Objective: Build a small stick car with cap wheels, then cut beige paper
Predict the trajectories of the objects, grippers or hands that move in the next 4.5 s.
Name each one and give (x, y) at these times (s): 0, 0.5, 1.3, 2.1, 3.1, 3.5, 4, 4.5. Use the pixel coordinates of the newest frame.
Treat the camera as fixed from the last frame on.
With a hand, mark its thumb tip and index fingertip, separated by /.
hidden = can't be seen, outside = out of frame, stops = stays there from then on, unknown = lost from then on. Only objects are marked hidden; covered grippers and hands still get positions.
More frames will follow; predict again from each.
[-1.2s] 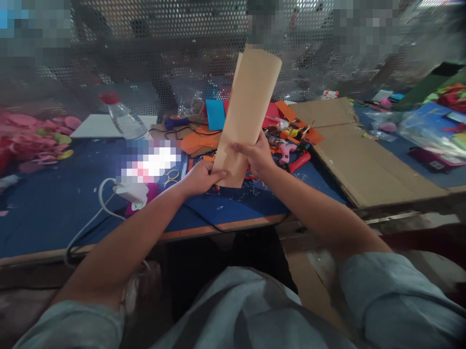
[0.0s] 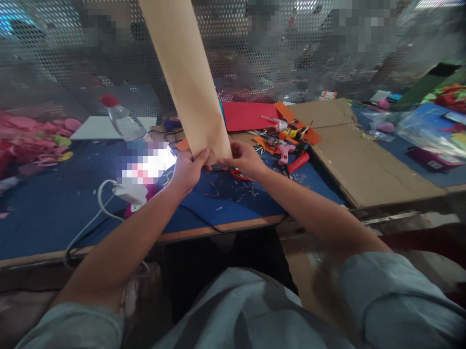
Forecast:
folded beige paper sheet: (189, 82) (182, 80) (189, 84) (196, 87) (205, 133) stops
left hand: (211, 148)/(210, 157) (208, 145)/(207, 154) (203, 142)/(204, 150) (199, 139)/(203, 146) (204, 142)/(206, 147) stops
right hand: (217, 162)/(221, 149) (217, 153)/(222, 158) (219, 148)/(227, 156) (221, 142)/(229, 151) stops

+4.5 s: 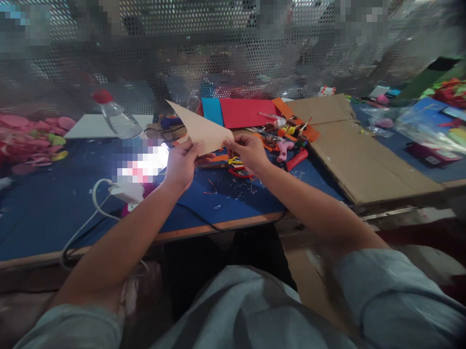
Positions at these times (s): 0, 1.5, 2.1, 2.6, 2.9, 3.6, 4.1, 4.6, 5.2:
folded beige paper sheet: (202, 130) (212, 133) stops
left hand: (203, 140)/(204, 142) (216, 152)/(213, 160) (216, 152)/(214, 159) (219, 155)/(217, 162) (222, 161)/(220, 166) (221, 162)/(220, 164) (216, 162)/(215, 166) (218, 166)/(217, 168) (218, 166)/(218, 168)
right hand: (221, 138)/(229, 147) (217, 151)/(223, 152) (215, 152)/(221, 149) (216, 151)/(223, 152) (215, 151)/(219, 148) (215, 155)/(218, 151) (216, 151)/(221, 151) stops

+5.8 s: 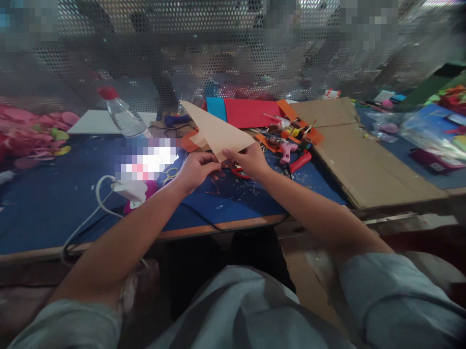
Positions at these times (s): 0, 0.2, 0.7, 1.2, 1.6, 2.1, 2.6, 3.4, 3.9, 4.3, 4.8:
folded beige paper sheet: (217, 133) (217, 133) (217, 133) (216, 132) (213, 135) (214, 135) (204, 138) (189, 99) (205, 113) (210, 114) (225, 142)
left hand: (222, 166)/(221, 168) (222, 165)/(220, 167) (222, 165)/(221, 168) (222, 160)/(221, 166) (227, 161)/(226, 166) (226, 159)/(223, 166) (210, 141)/(213, 140) (212, 148)/(211, 140) (219, 153)/(219, 148) (222, 157)/(220, 151) (224, 169)/(226, 163)
right hand: (220, 150)/(225, 148) (221, 151)/(225, 149) (221, 151)/(225, 151) (220, 152)/(224, 150) (223, 146)/(226, 152) (229, 138)/(231, 149) (220, 158)/(228, 170) (224, 151)/(229, 164) (223, 153)/(223, 153) (224, 150)/(227, 152) (231, 141)/(231, 143)

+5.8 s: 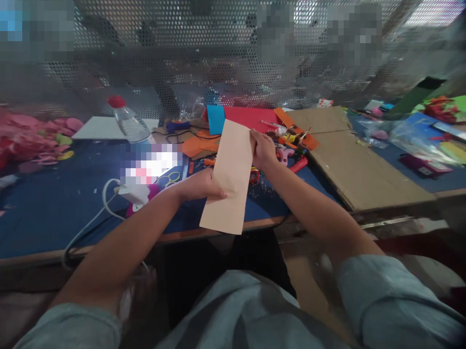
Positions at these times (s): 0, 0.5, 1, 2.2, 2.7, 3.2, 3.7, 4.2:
folded beige paper sheet: (231, 174) (221, 138) (243, 184) (223, 163) (228, 161) (225, 151) (223, 144) (226, 140)
left hand: (230, 198)/(238, 185) (227, 173)/(225, 163) (220, 162)/(222, 160) (219, 153)/(219, 157) (227, 162)/(222, 171) (224, 159)/(222, 171) (226, 161)/(223, 170) (233, 173)/(226, 185)
right hand: (250, 127)/(249, 136) (240, 135)/(238, 149) (221, 163)/(228, 161) (244, 134)/(240, 124) (230, 148)/(231, 148) (229, 150)/(229, 147) (226, 155)/(227, 151) (229, 151)/(229, 146)

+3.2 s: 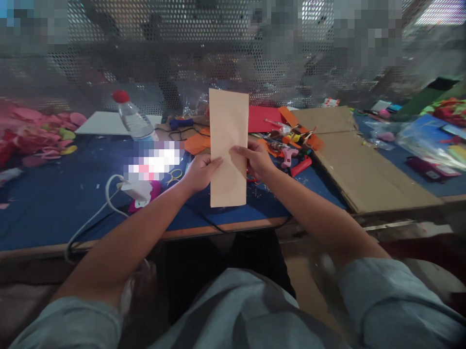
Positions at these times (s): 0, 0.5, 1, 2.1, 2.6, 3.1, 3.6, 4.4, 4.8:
folded beige paper sheet: (229, 148) (227, 141) (230, 138) (238, 156) (237, 152) (235, 152) (233, 150) (224, 161) (226, 168)
left hand: (228, 157)/(225, 169) (230, 159)/(226, 168) (236, 172)/(229, 183) (235, 185)/(227, 194) (233, 182)/(228, 190) (231, 178)/(231, 185) (232, 177)/(229, 184) (226, 159)/(228, 162) (225, 155)/(227, 157)
right hand: (233, 148)/(233, 145) (230, 153)/(230, 149) (233, 148)/(233, 144) (255, 126)/(250, 137) (253, 126)/(249, 138) (244, 132)/(244, 138) (235, 146)/(237, 144) (230, 148)/(229, 154) (229, 144)/(229, 153)

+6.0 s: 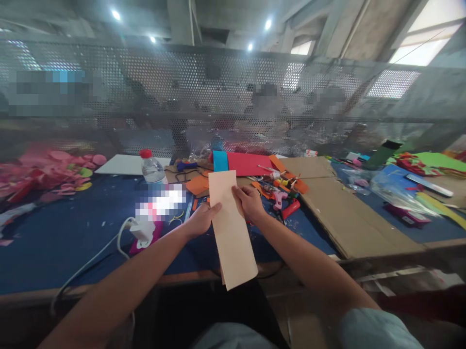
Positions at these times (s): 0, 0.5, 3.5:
folded beige paper sheet: (230, 226) (222, 214) (203, 216)
left hand: (225, 202)/(230, 207) (220, 195)/(222, 195) (204, 197)/(206, 198)
right hand: (232, 186)/(231, 194) (227, 190)/(228, 200) (219, 210)/(222, 216)

